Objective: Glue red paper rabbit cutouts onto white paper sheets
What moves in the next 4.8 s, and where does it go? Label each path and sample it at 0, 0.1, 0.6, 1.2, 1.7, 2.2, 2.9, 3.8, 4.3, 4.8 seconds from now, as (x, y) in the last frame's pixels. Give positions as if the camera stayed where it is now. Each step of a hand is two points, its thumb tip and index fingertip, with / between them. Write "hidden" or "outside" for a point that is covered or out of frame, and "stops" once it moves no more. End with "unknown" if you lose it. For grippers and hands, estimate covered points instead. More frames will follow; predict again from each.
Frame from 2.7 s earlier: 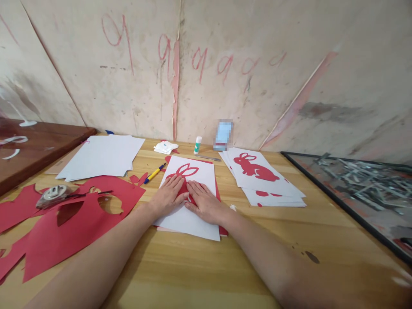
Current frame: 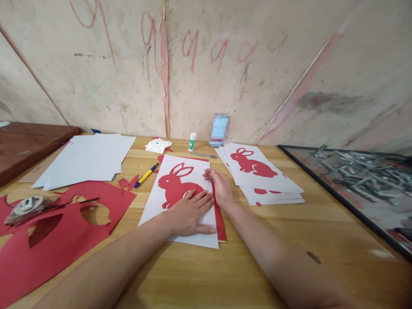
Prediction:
left hand: (216, 233)/(216, 201) (216, 233)/(216, 201) (217, 233)/(217, 202) (215, 225)/(212, 193) (211, 215)/(204, 186) (199, 199)/(191, 179) (191, 188)/(179, 169) (192, 189)/(182, 172) (182, 183)/(178, 170) (183, 183)/(179, 171)
right hand: (212, 170)/(206, 172) (212, 170)/(206, 172) (212, 170)/(206, 172) (212, 170)/(206, 172) (212, 169)/(206, 172) (212, 169)/(205, 172) (212, 170)/(205, 172) (212, 169)/(205, 172) (180, 207)/(183, 184) (178, 206)/(184, 184)

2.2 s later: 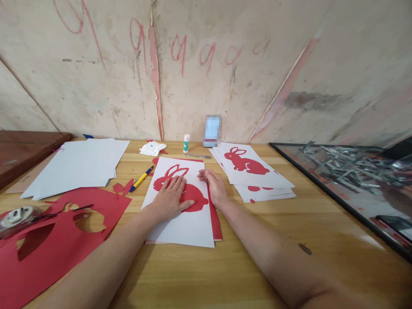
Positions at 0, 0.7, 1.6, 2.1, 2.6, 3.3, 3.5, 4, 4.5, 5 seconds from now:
left hand: (195, 200)/(186, 180) (187, 189)/(174, 171) (187, 190)/(177, 174) (178, 185)/(174, 172) (178, 185)/(174, 173) (180, 185)/(175, 174) stops
right hand: (206, 170)/(200, 173) (206, 170)/(200, 173) (206, 169)/(199, 172) (176, 209)/(179, 186) (174, 208)/(180, 186) (176, 201)/(181, 184) (172, 193)/(178, 176) (174, 181)/(179, 170) (170, 179)/(174, 169) (169, 178)/(173, 168)

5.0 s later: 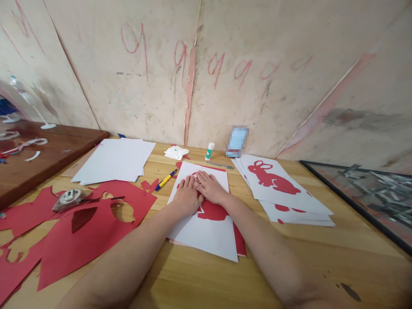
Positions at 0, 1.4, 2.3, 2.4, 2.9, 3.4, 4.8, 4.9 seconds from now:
left hand: (202, 194)/(198, 179) (202, 193)/(196, 179) (212, 202)/(202, 183) (211, 202)/(202, 183) (218, 208)/(207, 187) (226, 217)/(215, 190) unknown
right hand: (193, 183)/(195, 174) (197, 187)/(202, 176) (207, 170)/(203, 167) (211, 171)/(206, 168) (221, 193)/(212, 185) (229, 191)/(216, 183) (237, 187)/(219, 184) (236, 187)/(219, 185)

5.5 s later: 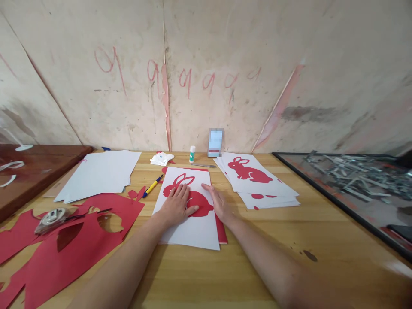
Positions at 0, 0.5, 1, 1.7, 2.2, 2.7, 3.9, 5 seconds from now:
left hand: (199, 206)/(190, 188) (187, 193)/(181, 179) (184, 194)/(176, 181) (188, 197)/(181, 182) (188, 198)/(181, 182) (190, 199)/(180, 182) (173, 180)/(174, 176) (166, 189)/(161, 181)
right hand: (212, 185)/(200, 184) (193, 203)/(192, 187) (188, 212)/(190, 193) (188, 208)/(193, 192) (177, 189)/(181, 177) (177, 183)/(180, 175) (185, 197)/(189, 184) (185, 204)/(188, 186)

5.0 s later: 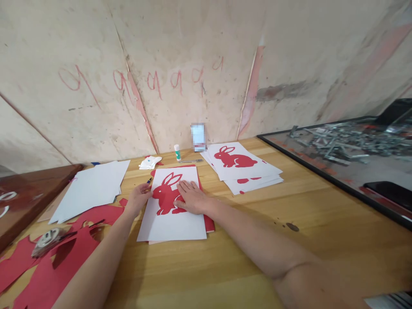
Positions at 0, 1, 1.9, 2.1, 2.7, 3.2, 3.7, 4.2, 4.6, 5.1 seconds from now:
white paper sheet with red rabbit cutout: (174, 200) (179, 204) stops
left hand: (155, 192)/(150, 185) (155, 198)/(152, 189) (169, 200)/(168, 186) (170, 211)/(168, 192) (168, 224)/(165, 200) (167, 227)/(163, 203) (167, 224)/(164, 202) (171, 225)/(167, 202) (173, 231)/(170, 205) (176, 239)/(177, 209)
right hand: (172, 203)/(176, 185) (193, 180)/(195, 177) (201, 180)/(199, 174) (201, 180)/(199, 174) (201, 180)/(199, 175) (201, 179)/(199, 174) (201, 179)/(199, 174) (196, 178)/(199, 173) (185, 192)/(193, 176) (184, 192)/(193, 177)

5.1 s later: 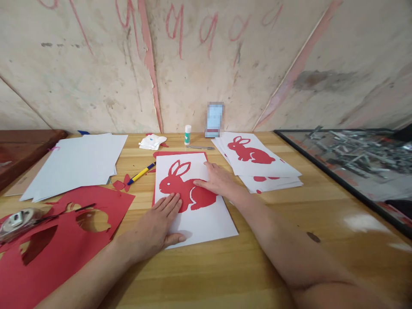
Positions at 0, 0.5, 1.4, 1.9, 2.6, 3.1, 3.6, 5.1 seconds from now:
left hand: (186, 238)/(186, 202) (191, 241)/(192, 209) unknown
right hand: (193, 182)/(203, 166) (193, 182)/(203, 167) (190, 192)/(199, 169) (189, 194)/(199, 175) (192, 191)/(199, 189) (193, 191)/(199, 189) (192, 187)/(201, 188) (209, 194)/(219, 187)

